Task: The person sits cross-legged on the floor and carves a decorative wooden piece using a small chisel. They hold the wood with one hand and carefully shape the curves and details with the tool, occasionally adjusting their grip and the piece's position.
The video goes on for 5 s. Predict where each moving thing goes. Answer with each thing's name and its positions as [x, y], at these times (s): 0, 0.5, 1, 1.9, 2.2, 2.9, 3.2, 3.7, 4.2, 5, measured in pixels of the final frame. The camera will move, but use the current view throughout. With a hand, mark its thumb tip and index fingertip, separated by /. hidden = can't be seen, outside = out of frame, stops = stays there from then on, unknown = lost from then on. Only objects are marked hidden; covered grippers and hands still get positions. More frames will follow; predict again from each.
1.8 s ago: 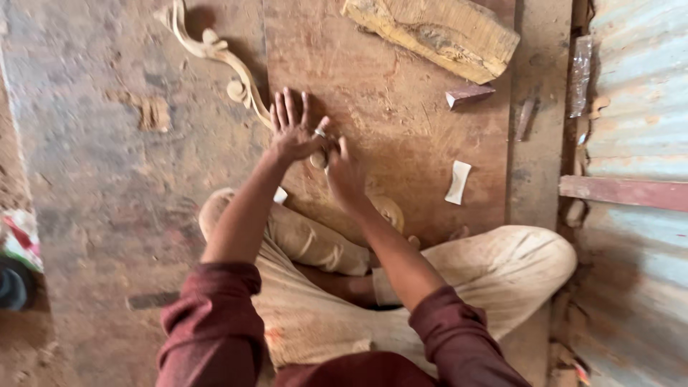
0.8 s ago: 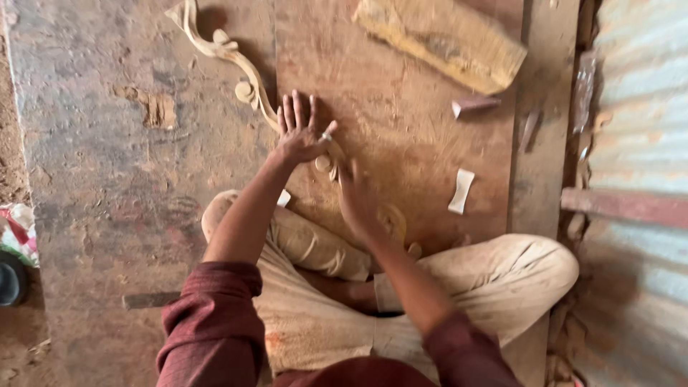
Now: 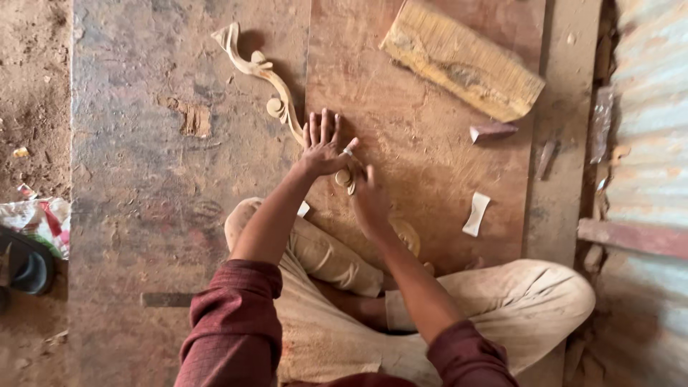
small folded brown sandpaper: [357, 168] hidden hidden [361, 168] [362, 174] [366, 189] [367, 195] [364, 181] [360, 166] [365, 189]
left hand: [360, 141]/[338, 109] [360, 143]/[339, 112] [360, 141]/[339, 111] [358, 143]/[339, 113] [359, 141]/[341, 110] [360, 141]/[342, 110] [357, 147]/[350, 118] [360, 143]/[341, 113] stops

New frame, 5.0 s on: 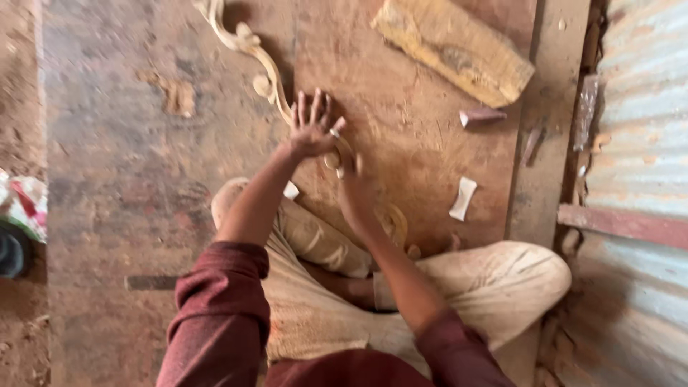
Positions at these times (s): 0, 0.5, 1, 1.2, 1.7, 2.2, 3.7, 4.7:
carved wooden scroll piece: [318, 139] [318, 139] [318, 137] [319, 136] [316, 130] [316, 130] [313, 112] [314, 112]
small folded brown sandpaper: [354, 171] [357, 185] hidden hidden hidden hidden [359, 177] [358, 184]
left hand: [348, 123]/[330, 92] [348, 122]/[331, 90] [350, 120]/[330, 88] [351, 119]/[329, 88] [353, 116]/[331, 83] [353, 119]/[330, 86] [341, 150]/[319, 99] [337, 153]/[321, 103]
right hand: [344, 172]/[347, 156] [351, 190]/[352, 160] [350, 178]/[355, 161] [348, 177]/[353, 169] [349, 181]/[352, 163] [348, 175]/[354, 164] [360, 186]/[355, 161] [362, 196]/[355, 164]

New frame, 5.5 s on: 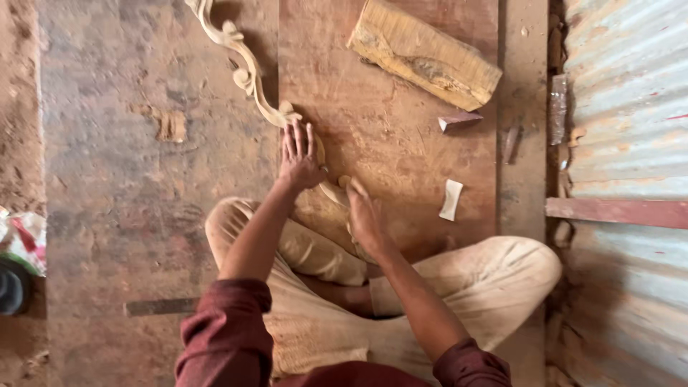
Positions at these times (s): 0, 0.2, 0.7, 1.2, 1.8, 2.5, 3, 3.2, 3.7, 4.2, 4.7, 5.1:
small folded brown sandpaper: [351, 195] [351, 195] [352, 196] [348, 196] [351, 198] [355, 201] [341, 193] [351, 194] [368, 187] [370, 184] [356, 184] [359, 180]
right hand: [358, 211]/[349, 183] [356, 215]/[346, 184] [356, 216]/[348, 183] [353, 211]/[354, 217] [349, 212]/[350, 196] [366, 214]/[358, 225] [358, 206]/[352, 214] [359, 205]/[354, 214] [371, 199]/[372, 191] [370, 188]/[370, 175] [353, 182]/[352, 180] [354, 182]/[354, 182]

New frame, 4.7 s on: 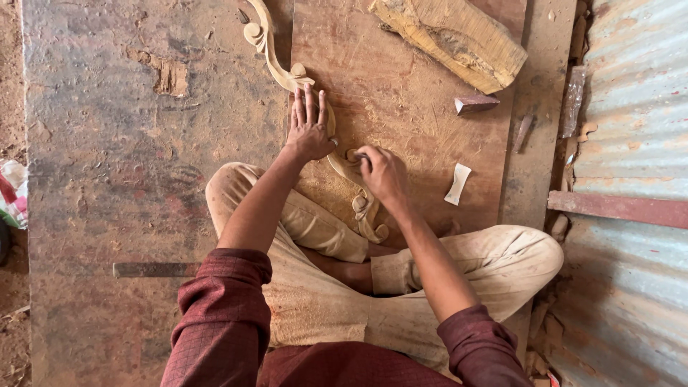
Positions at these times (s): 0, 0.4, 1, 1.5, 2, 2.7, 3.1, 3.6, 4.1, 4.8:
carved wooden scroll piece: [312, 97] [311, 97] [312, 97] [316, 97] [284, 139] [261, 251] [271, 263] [284, 247] [287, 244] [289, 241]
small folded brown sandpaper: [362, 158] [366, 154] [372, 165] [364, 178] [386, 169] [374, 182] [368, 195] [365, 197] [356, 190] [361, 199]
left hand: [339, 138]/[321, 85] [340, 142]/[321, 87] [339, 140]/[320, 84] [328, 163]/[343, 118] [333, 173]/[333, 138] [318, 226]/[303, 226] [336, 256]/[333, 207] [352, 226]/[332, 186] [353, 224]/[333, 185] [351, 219]/[333, 182]
right hand: [360, 156]/[359, 153] [361, 156]/[360, 156] [364, 159]/[368, 160] [351, 171]/[368, 165] [375, 174]/[381, 157] [368, 176]/[369, 163] [363, 194]/[363, 185] [358, 193]/[361, 194] [349, 184]/[359, 192] [352, 179]/[360, 189]

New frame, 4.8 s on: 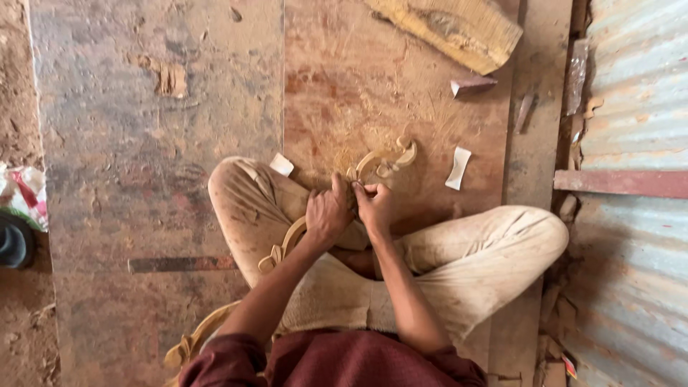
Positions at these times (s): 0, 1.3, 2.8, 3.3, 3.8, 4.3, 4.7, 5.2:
small folded brown sandpaper: [361, 187] [364, 188] [361, 175] [361, 175] [362, 184] [356, 169] [357, 172] [359, 174]

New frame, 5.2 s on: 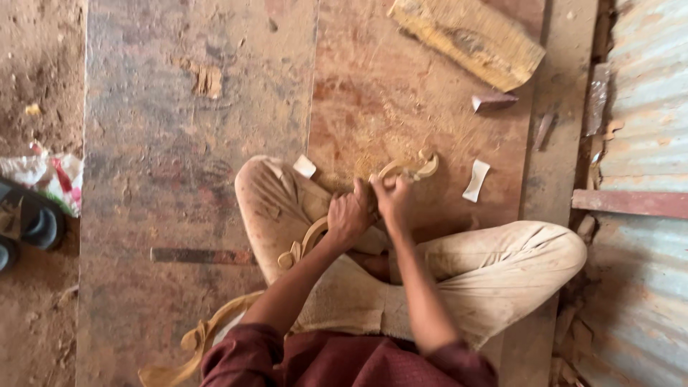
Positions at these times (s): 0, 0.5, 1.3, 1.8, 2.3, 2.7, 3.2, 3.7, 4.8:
carved wooden scroll piece: [313, 231] [316, 230] [322, 229] [321, 229] [321, 230] [313, 233] [315, 242] [324, 243] [327, 244]
small folded brown sandpaper: [378, 181] [380, 175] [387, 188] [384, 172] [383, 182] [387, 197] [399, 187] [374, 171] [377, 170]
left hand: [378, 210]/[358, 184] [379, 211]/[360, 184] [382, 208]/[363, 185] [383, 210]/[362, 184] [383, 210]/[362, 182] [377, 208]/[354, 179] [344, 195]/[326, 188] [355, 206]/[333, 195] [345, 171]/[364, 183]
right hand: [371, 170]/[380, 183] [373, 171]/[381, 183] [375, 170]/[384, 179] [373, 170]/[380, 182] [374, 175]/[384, 187] [379, 187]/[388, 200] [395, 192]/[396, 188] [377, 183]/[381, 168] [384, 177]/[386, 167]

